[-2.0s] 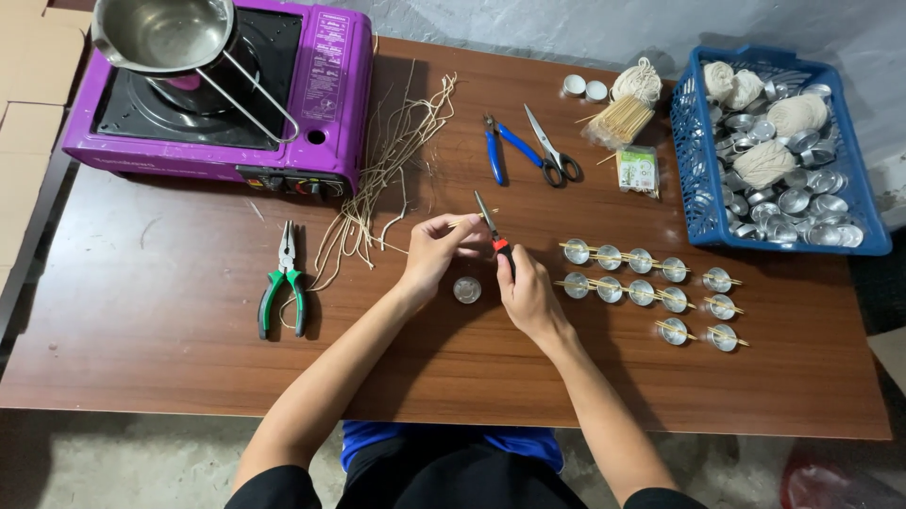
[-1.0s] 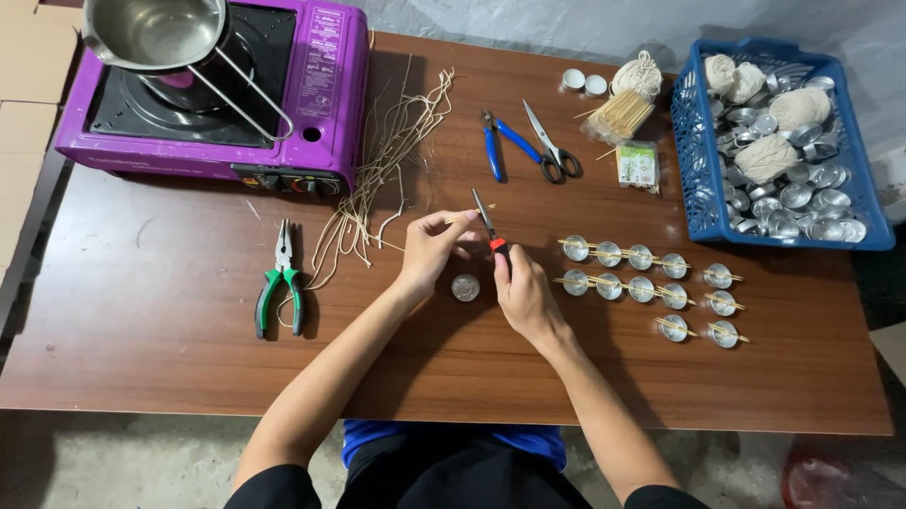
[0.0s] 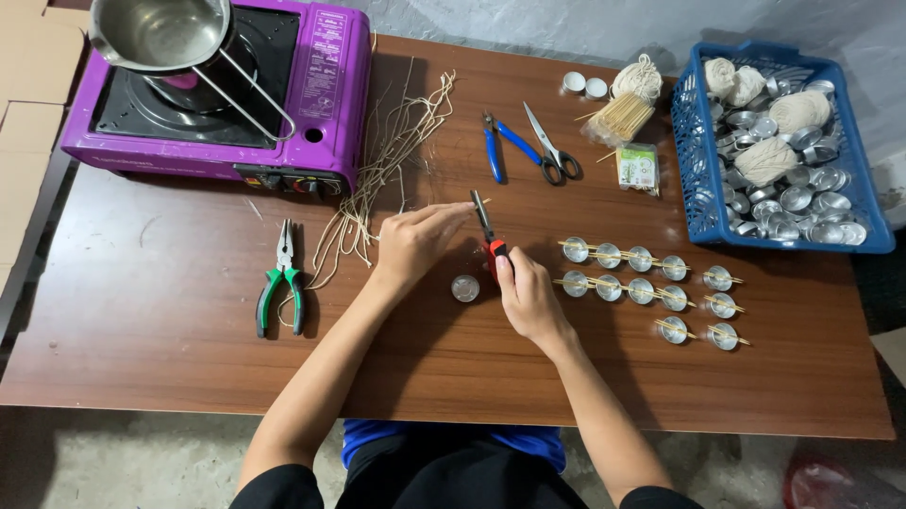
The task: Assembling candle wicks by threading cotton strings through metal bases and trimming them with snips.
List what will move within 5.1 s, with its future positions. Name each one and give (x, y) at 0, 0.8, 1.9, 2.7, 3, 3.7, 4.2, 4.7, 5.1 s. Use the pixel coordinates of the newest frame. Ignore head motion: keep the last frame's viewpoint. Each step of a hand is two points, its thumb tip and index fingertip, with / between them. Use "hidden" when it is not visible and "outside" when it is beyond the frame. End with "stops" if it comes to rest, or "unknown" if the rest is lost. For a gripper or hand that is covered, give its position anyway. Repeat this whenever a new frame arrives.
red and black pliers: (494, 243) (494, 238) (500, 237) (503, 234) (497, 230) (489, 224) (499, 232) (526, 223) (609, 168)
wooden toothpick wick holder: (471, 206) (462, 210) (468, 209) (469, 211) (467, 210) (467, 208) (466, 212) (444, 198) (446, 189)
left hand: (462, 212)/(475, 208) (468, 209)/(465, 203) (471, 211)/(469, 206) (473, 213)/(471, 208) (471, 211)/(469, 206) (471, 209)/(470, 205) (473, 212)/(471, 208) (448, 199)/(444, 196) (449, 202)/(446, 190)
right hand: (501, 259)/(504, 277) (491, 261)/(500, 267) (496, 259)/(498, 267) (497, 256)/(497, 259) (488, 253)/(492, 257) (488, 249)/(492, 257) (492, 250)/(495, 256) (519, 242)/(523, 245) (599, 188)/(614, 194)

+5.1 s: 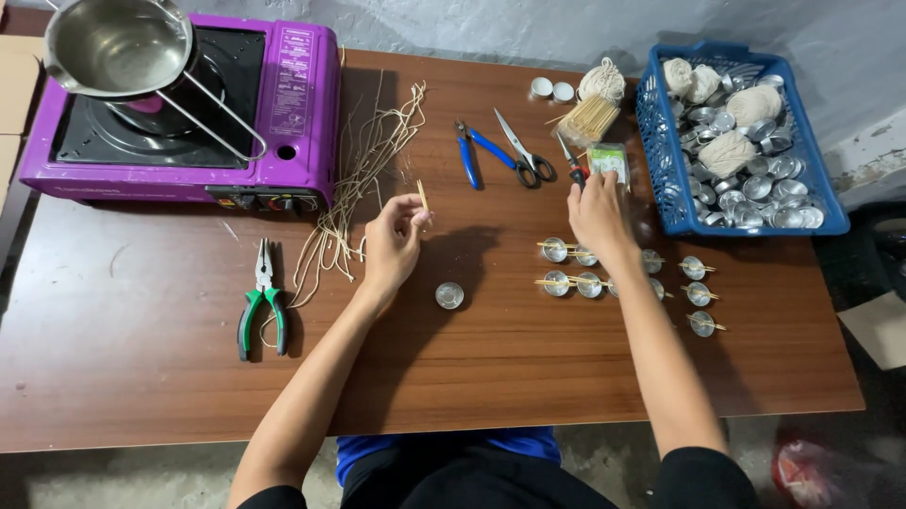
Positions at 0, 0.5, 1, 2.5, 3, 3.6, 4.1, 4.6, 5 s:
black-handled scissors: (525, 156) (525, 156) (525, 160) (449, 250) (455, 257) (457, 257) (456, 260) (486, 232) (540, 169)
wooden toothpick wick holder: (423, 199) (433, 211) (448, 242) stops
short wick piece: hidden hidden hidden (440, 219) (453, 227) (454, 226) (454, 226) (455, 194) (455, 194)
left hand: (426, 211)/(424, 200) (437, 225)/(434, 221) (433, 244)/(425, 233) (427, 224)/(409, 215) (429, 230)/(417, 227) (445, 233)/(426, 233) (437, 232)/(425, 232) (408, 237)/(403, 222) (417, 244)/(405, 238)
right hand: (572, 189)/(588, 194) (557, 197)/(580, 194) (534, 179)/(537, 169) (444, 279)/(446, 273) (453, 289)/(458, 280) (455, 287)/(460, 284) (451, 285)/(461, 286) (469, 259)/(478, 250) (536, 196)/(544, 188)

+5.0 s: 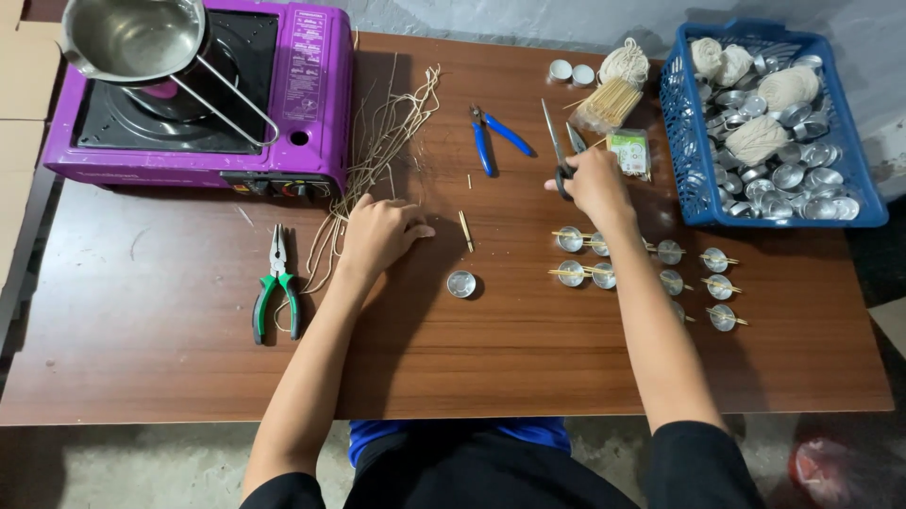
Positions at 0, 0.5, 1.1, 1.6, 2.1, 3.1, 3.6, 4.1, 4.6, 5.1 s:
wooden toothpick wick holder: (466, 230) (466, 230) (467, 231) (511, 223) (524, 217) (483, 226) (489, 228) (490, 229) (488, 230) (481, 228)
short wick piece: (469, 181) (469, 181) (469, 181) (469, 181) (471, 193) (476, 220) stops
left hand: (430, 232)/(419, 226) (425, 227)/(415, 220) (430, 229)/(417, 216) (453, 197)/(455, 191) (466, 183)/(459, 180) (478, 226)/(475, 218) (475, 229)/(471, 215) (477, 230)/(473, 219) (474, 229)/(469, 211) (474, 229)/(479, 212)
right hand: (552, 184)/(561, 176) (557, 172)/(563, 167) (469, 232)/(472, 243) (511, 229)/(510, 216) (521, 223)/(521, 212) (488, 234)/(486, 227) (492, 231)/(489, 225) (492, 231)/(489, 225) (489, 231)/(486, 226) (485, 230)/(482, 225)

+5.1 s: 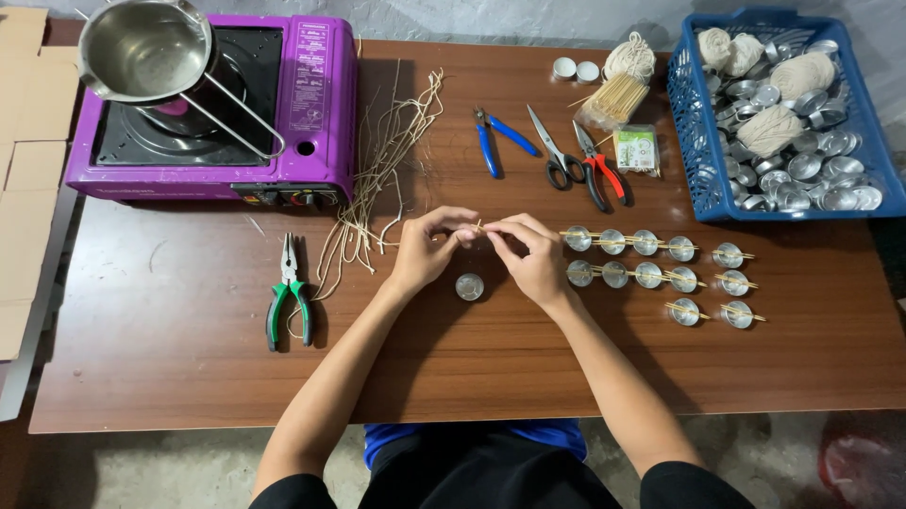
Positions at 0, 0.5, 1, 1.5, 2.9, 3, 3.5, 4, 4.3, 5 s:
left hand: (478, 232)/(481, 215) (483, 243)/(481, 224) (477, 238)/(475, 227) (482, 239)/(480, 230) (484, 246)/(485, 237) (484, 247)/(485, 239) (487, 249)/(486, 240) (477, 236)/(475, 231) (483, 235)/(480, 231) (480, 233)/(478, 243)

